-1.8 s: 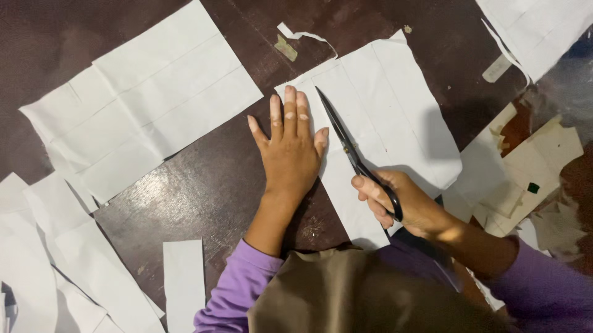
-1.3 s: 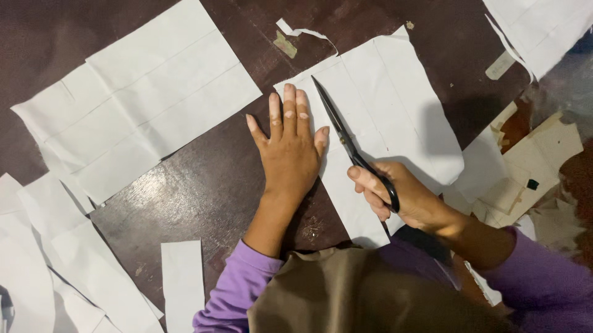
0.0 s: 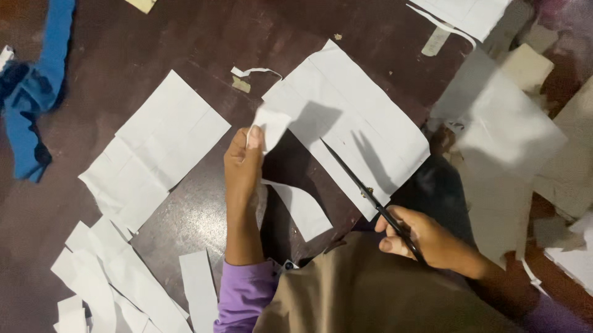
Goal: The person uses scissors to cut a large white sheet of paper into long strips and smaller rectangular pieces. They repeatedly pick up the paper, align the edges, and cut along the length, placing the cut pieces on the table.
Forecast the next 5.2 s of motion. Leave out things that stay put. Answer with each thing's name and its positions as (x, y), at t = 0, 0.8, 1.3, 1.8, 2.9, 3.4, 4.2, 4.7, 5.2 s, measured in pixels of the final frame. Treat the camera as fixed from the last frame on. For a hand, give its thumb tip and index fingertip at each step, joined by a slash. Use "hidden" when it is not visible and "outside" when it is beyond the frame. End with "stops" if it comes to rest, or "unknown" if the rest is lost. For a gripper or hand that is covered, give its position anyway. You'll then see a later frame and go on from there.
black scissors: (370, 196) (366, 213) (363, 213) (358, 208) stops
white paper strip: (273, 148) (279, 165) (287, 176) (288, 175) (287, 176) (289, 178) (294, 182) stops
left hand: (256, 129)/(267, 140) (285, 154)/(270, 170) (299, 162)/(283, 172) (298, 160)/(276, 173) (295, 161)/(276, 173) (298, 162)/(285, 173) (304, 167)/(288, 178) stops
right hand: (379, 242)/(380, 231) (380, 261)/(377, 253) (384, 265)/(374, 253) (375, 260)/(370, 252) (371, 257)/(375, 257) stops

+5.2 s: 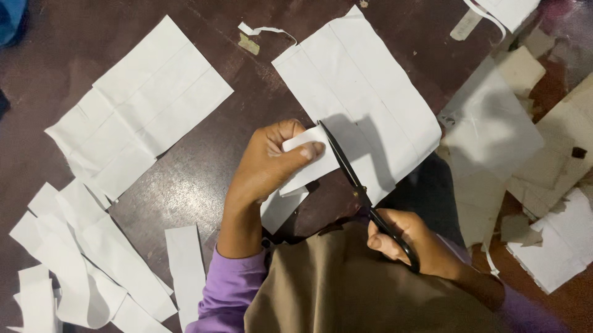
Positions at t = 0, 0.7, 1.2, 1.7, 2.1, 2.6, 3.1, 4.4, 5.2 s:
black scissors: (362, 194) (357, 104) (348, 109) (373, 100) (477, 140) (445, 194) (438, 189) (425, 187) (420, 182)
white sheet with pencil lines: (359, 99) (359, 99) (359, 99) (359, 99) (359, 99) (347, 63) (347, 79) stops
white paper strip: (307, 160) (147, 257) (18, 327) hidden hidden hidden hidden hidden hidden
left hand: (321, 148)/(305, 155) (106, 282)/(103, 265) outside (304, 157)/(290, 122) (360, 172)/(346, 165) (354, 107)/(351, 75) (356, 123)/(343, 96) (357, 122)/(347, 95) (356, 122)/(328, 97)
right hand: (369, 243)/(377, 248) (358, 150)/(364, 154) (359, 135)/(362, 153) (375, 134)/(373, 146) (463, 186)/(453, 185) (457, 242)/(445, 232) (464, 219)/(457, 235) (472, 218)/(438, 236) (438, 218)/(438, 224)

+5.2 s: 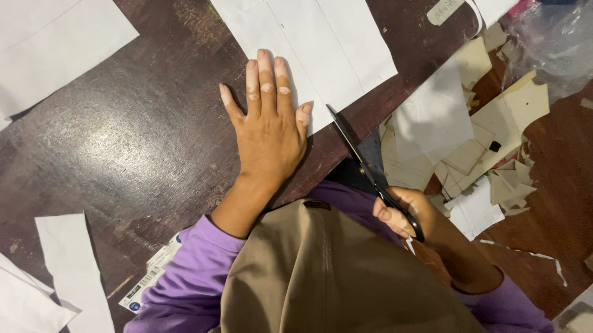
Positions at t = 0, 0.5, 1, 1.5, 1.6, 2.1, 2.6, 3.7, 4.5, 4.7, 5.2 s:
black scissors: (368, 172) (368, 170) (368, 165) (363, 157) (364, 151) (364, 147) (354, 131) (363, 174) (353, 164) (352, 157) (348, 151)
white sheet with pencil lines: (306, 44) (306, 44) (306, 44) (306, 44) (306, 44) (306, 44) (306, 44) (296, 61) stops
left hand: (310, 100)/(279, 59) (309, 100)/(280, 59) (309, 100)/(280, 60) (309, 101)/(279, 59) (309, 101)/(280, 59) (309, 101)/(281, 59) (310, 103)/(279, 60) (310, 142)/(279, 90) stops
right hand: (378, 212)/(376, 216) (378, 212)/(379, 217) (376, 207)/(381, 215) (370, 199)/(376, 205) (376, 199)/(375, 202) (385, 190)/(375, 196) (361, 169)/(364, 181) (374, 213)/(373, 220) (357, 201)/(363, 214) (358, 196)/(361, 200) (351, 184)/(360, 196)

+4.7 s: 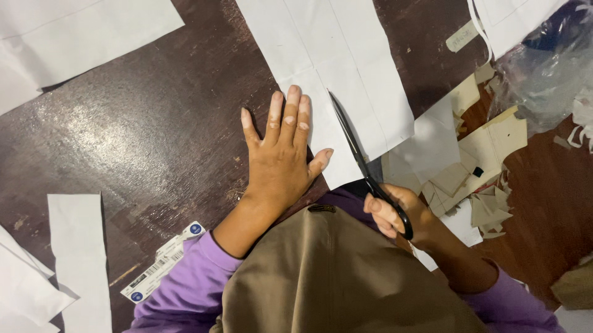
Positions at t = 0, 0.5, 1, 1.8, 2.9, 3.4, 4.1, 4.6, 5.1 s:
black scissors: (363, 166) (361, 159) (356, 149) (358, 168) (352, 163) (348, 152) (342, 140) (336, 128) (329, 113)
white sheet with pencil lines: (332, 72) (332, 72) (332, 72) (329, 95) (326, 101) stops
right hand: (366, 203)/(368, 207) (362, 190)/(369, 203) (358, 179)/(365, 198) (364, 199)/(369, 211) (356, 197)/(363, 208) (351, 185)/(358, 202) (346, 172)/(354, 190) (338, 158)/(346, 179) (334, 140)/(337, 162)

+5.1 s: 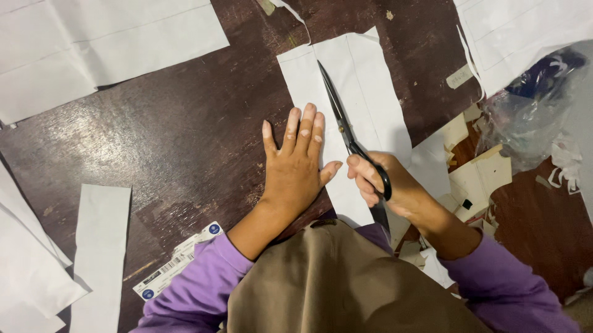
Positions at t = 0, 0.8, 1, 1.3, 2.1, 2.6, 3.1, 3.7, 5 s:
black scissors: (346, 131) (342, 115) (377, 130) (419, 170) (413, 113) (365, 78) (374, 77) (370, 80) (374, 84)
white sheet with pencil lines: (359, 118) (359, 118) (359, 118) (395, 107) (395, 35) stops
white paper strip: (334, 153) (334, 153) (334, 153) (334, 153) (352, 213) (355, 203) (331, 209) (316, 215) (339, 242)
thin curled paper scrap: (294, 13) (294, 13) (294, 13) (294, 13) (294, 13) (294, 13) (294, 13) (294, 13) (289, 92)
left hand: (341, 163)/(320, 116) (341, 163)/(321, 115) (338, 156)/(315, 111) (379, 149)/(370, 106) (274, 157)/(265, 118) (270, 138)/(239, 121) (260, 138)/(247, 117) (262, 139)/(247, 112) (240, 147)/(243, 128)
right hand: (349, 155)/(350, 176) (346, 135)/(346, 159) (383, 160)/(374, 176) (420, 206)/(407, 222) (396, 158)/(394, 160) (345, 121)/(343, 122) (355, 117)/(351, 119) (353, 120)/(350, 122) (355, 130)/(354, 129)

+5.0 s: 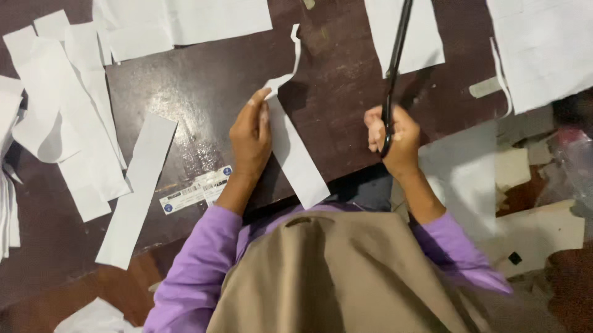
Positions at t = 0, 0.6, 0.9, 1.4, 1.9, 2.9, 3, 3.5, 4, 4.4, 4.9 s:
black scissors: (392, 76) (356, 175) (341, 176) (325, 187) (330, 186) (333, 184) (334, 183) (335, 181) (335, 181) (359, 161) (392, 154)
white paper strip: (293, 150) (75, 146) (121, 168) (199, 185) (230, 207) (247, 187) (251, 183) (251, 180) (252, 182) (192, 204) hidden
thin curled paper scrap: (297, 54) (183, 38) hidden hidden hidden hidden hidden hidden hidden (316, 129) (316, 129)
left hand: (263, 107)/(268, 92) (151, 83)/(144, 79) (225, 118)/(217, 121) (253, 136)/(243, 140) (274, 155)/(262, 158) (276, 152)/(268, 151) (278, 152)/(270, 150) (281, 153)/(273, 150) (284, 154)/(277, 152) (242, 164)/(242, 164) (128, 76)/(115, 43)
right hand: (368, 116)/(368, 116) (357, 227)/(356, 199) (352, 224)/(346, 205) (346, 234)/(335, 222) (351, 239)/(338, 223) (351, 237)/(344, 224) (349, 235)/(343, 225) (346, 228)/(343, 220) (340, 233)/(338, 229) (358, 201)/(357, 208) (387, 190)/(381, 200)

